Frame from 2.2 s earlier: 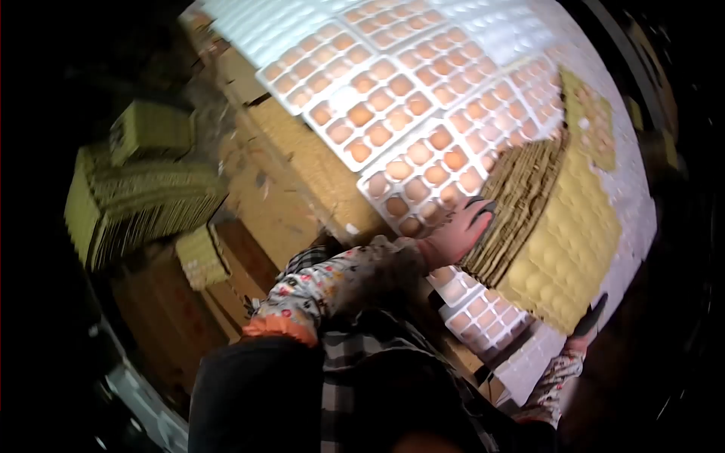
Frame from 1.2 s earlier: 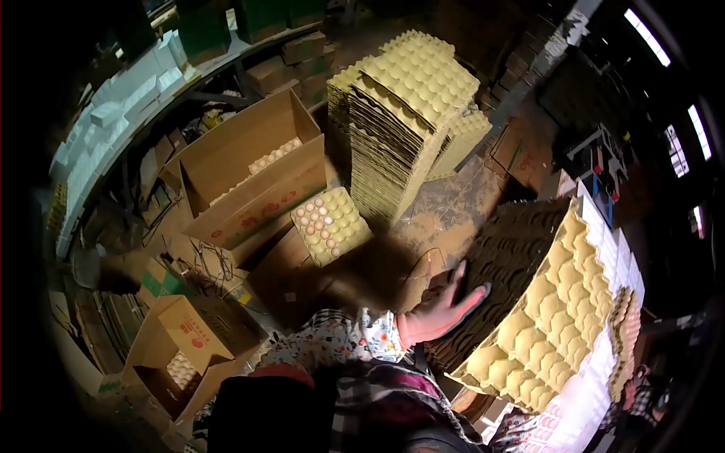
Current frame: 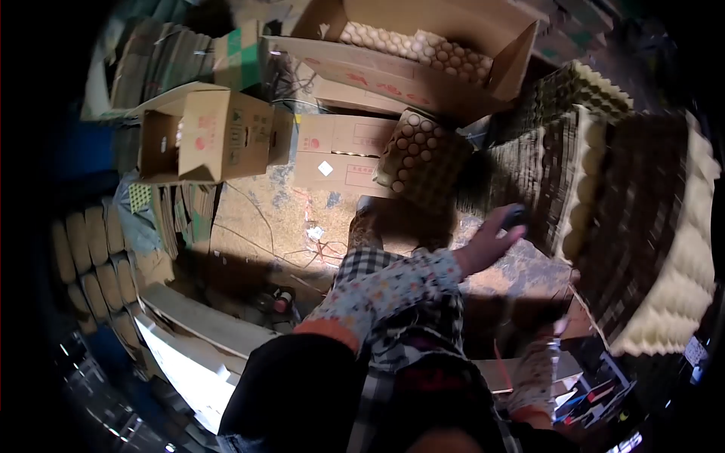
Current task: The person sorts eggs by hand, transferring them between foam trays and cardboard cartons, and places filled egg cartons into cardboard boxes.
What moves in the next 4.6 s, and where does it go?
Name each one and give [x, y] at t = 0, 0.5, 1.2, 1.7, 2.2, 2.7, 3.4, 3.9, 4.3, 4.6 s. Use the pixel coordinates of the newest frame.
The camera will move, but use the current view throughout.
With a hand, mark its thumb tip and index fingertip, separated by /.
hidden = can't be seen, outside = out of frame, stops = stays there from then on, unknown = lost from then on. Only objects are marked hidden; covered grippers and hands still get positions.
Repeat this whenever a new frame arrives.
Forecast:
yellow pulp egg tray: [421, 159] [427, 158] [406, 260] [410, 444] outside [413, 445] stops
yellow pulp egg tray: hidden [425, 162] [406, 265] outside outside hidden hidden hidden hidden hidden
white egg: hidden [432, 163] [432, 163] [432, 163] [432, 163] outside hidden hidden hidden hidden
brown egg: hidden [406, 148] [406, 148] [406, 148] [406, 148] outside hidden hidden hidden hidden
left hand: [521, 233]/[516, 206] [399, 157]/[385, 145] [377, 237]/[380, 219] [433, 444]/[441, 440] outside outside [433, 447]/[432, 449] outside [480, 436]/[476, 439] [469, 441]/[464, 440]
right hand: [565, 279]/[563, 272] [455, 166]/[453, 167] [437, 304]/[439, 297] outside/[380, 452] outside outside outside outside outside [463, 443]/[458, 443]

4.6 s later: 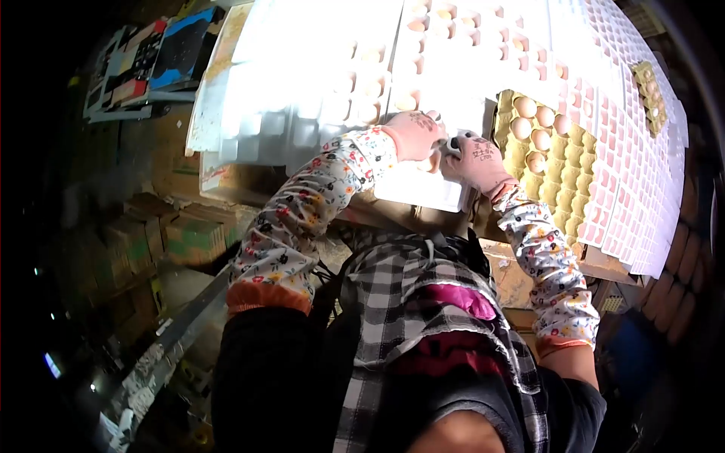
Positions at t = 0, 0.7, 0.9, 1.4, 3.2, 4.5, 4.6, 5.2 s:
yellow pulp egg tray: [544, 170] [544, 170] [544, 170] [544, 170] [560, 173] [624, 200] stops
brown egg: [562, 123] [592, 126] hidden hidden hidden hidden hidden hidden
brown egg: [524, 106] [523, 109] [518, 86] hidden hidden hidden hidden hidden
left hand: [430, 138]/[438, 132] [533, 118]/[538, 101] [525, 63]/[529, 72] [485, 86]/[475, 76] [560, 138]/[555, 113] [544, 220]/[551, 197] [526, 215]/[532, 192] [503, 207]/[496, 185]
right hand: [452, 164]/[459, 151] [590, 121]/[587, 110] [553, 118]/[554, 97] [555, 152]/[556, 130] [607, 217]/[602, 210] [552, 87]/[549, 79] [579, 92]/[568, 86] [523, 227]/[525, 207]

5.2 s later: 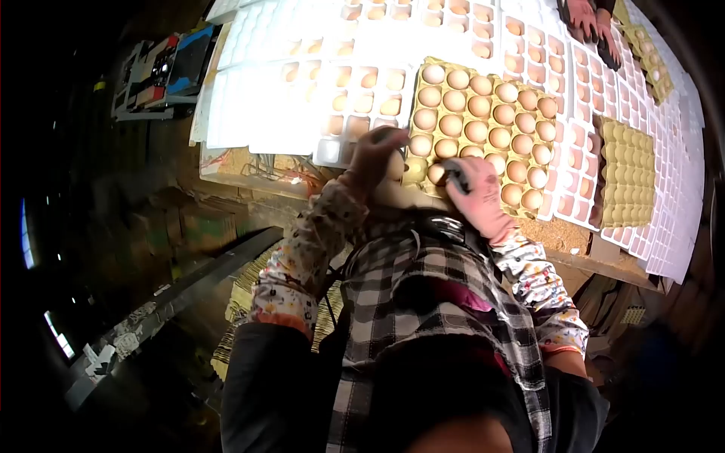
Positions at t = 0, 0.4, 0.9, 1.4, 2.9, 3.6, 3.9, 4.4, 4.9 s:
left hand: [417, 158]/[415, 139] [408, 133]/[412, 107] [329, 160]/[322, 139] [369, 46]/[368, 37] [445, 29]/[440, 15] [443, 59]/[435, 47] [433, 42]/[425, 35] [512, 103]/[505, 82] [484, 113]/[483, 91]
right hand: [451, 182]/[450, 159] [439, 180]/[442, 159] [432, 132]/[436, 126] [394, 24]/[398, 26] [458, 32]/[459, 28] [498, 60]/[494, 52] [517, 74]/[514, 57] [565, 106]/[562, 88] [564, 92]/[552, 86]

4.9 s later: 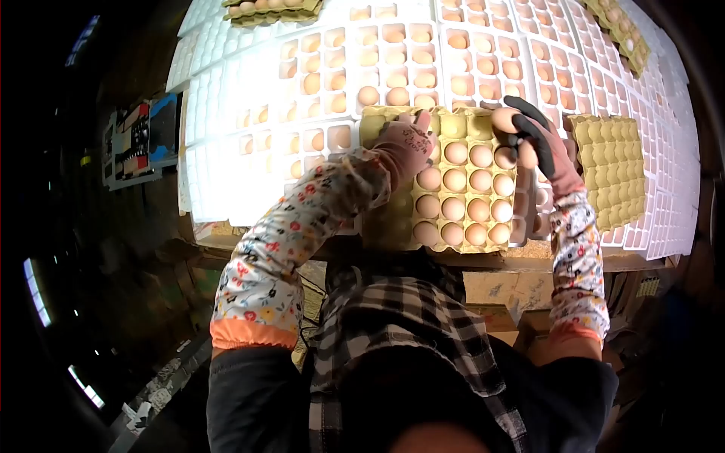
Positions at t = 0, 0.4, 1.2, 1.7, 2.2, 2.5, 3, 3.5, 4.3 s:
left hand: [429, 160]/[425, 134] [319, 238]/[306, 215] [225, 184]/[216, 167] [229, 186]/[220, 173] [422, 252]/[433, 221] [427, 214]/[420, 202] [425, 188]/[426, 162] [229, 229]/[224, 211] [240, 98]/[232, 82]
right hand: [511, 121]/[499, 113] [487, 159]/[484, 138] [261, 232]/[252, 203] [213, 178]/[212, 164] [450, 253]/[451, 223] [484, 212]/[477, 206] [465, 205]/[463, 172] [298, 181]/[311, 153] [237, 93]/[234, 79]

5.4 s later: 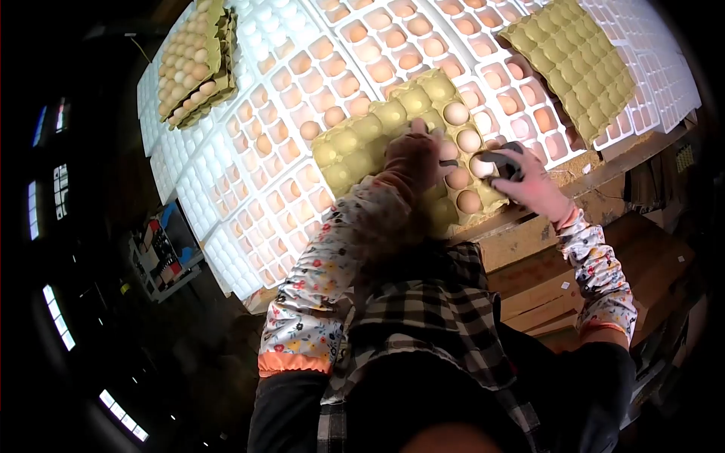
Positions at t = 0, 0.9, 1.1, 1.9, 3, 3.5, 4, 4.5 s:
yellow pulp egg tray: [570, 68] [570, 68] [570, 68] [570, 68] [570, 68] [570, 68] [577, 70] [651, 237]
yellow pulp egg tray: [408, 153] [408, 153] [408, 153] [408, 153] [408, 153] [421, 146] [568, 64] [643, 227]
left hand: [450, 153]/[434, 142] [217, 198]/[225, 194] [210, 177]/[206, 178] [225, 149]/[208, 139] [296, 20]/[287, 15] [357, 203]/[332, 177] [567, 87]/[527, 67] [642, 206]/[642, 178]
right hand: [495, 180]/[490, 158] [436, 151]/[435, 132] [228, 190]/[230, 169] [336, 158]/[339, 133] [346, 29]/[342, 19] [520, 153]/[530, 128] [615, 61]/[610, 50] [654, 282]/[654, 270]

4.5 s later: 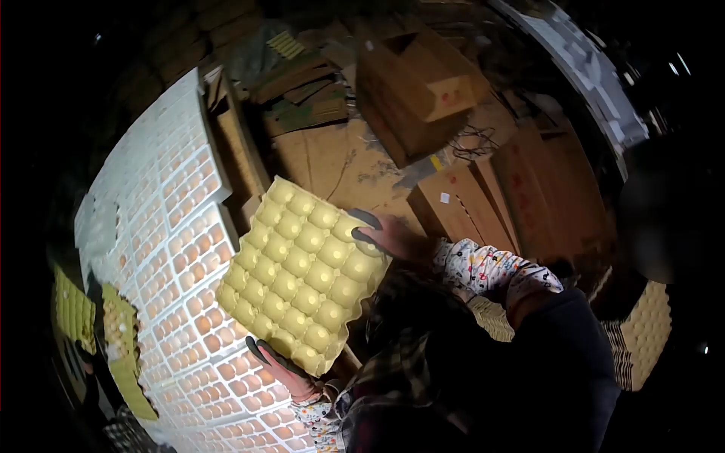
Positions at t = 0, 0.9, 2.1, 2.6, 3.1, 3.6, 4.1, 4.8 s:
yellow pulp egg tray: [304, 277] [649, 349] hidden hidden hidden hidden hidden hidden
yellow pulp egg tray: [304, 275] [652, 347] hidden hidden hidden hidden hidden hidden
pulp tray full of eggs: hidden [407, 74] [407, 74] [414, 87] [399, 63] [398, 61] [397, 58] [448, 31]
open cardboard box: [417, 91] [417, 91] [417, 91] [417, 91] [417, 91] [404, 105] [398, 88] hidden
left hand: [272, 348]/[253, 334] [494, 181]/[493, 174] [402, 111]/[404, 115] [405, 138]/[402, 145] [366, 81]/[367, 87] [361, 98]/[362, 107] [366, 88]/[367, 99] [396, 45]/[398, 49]
right hand: [357, 233]/[348, 218] [650, 375]/[647, 377] [425, 93]/[428, 93] [427, 94]/[431, 97] unknown

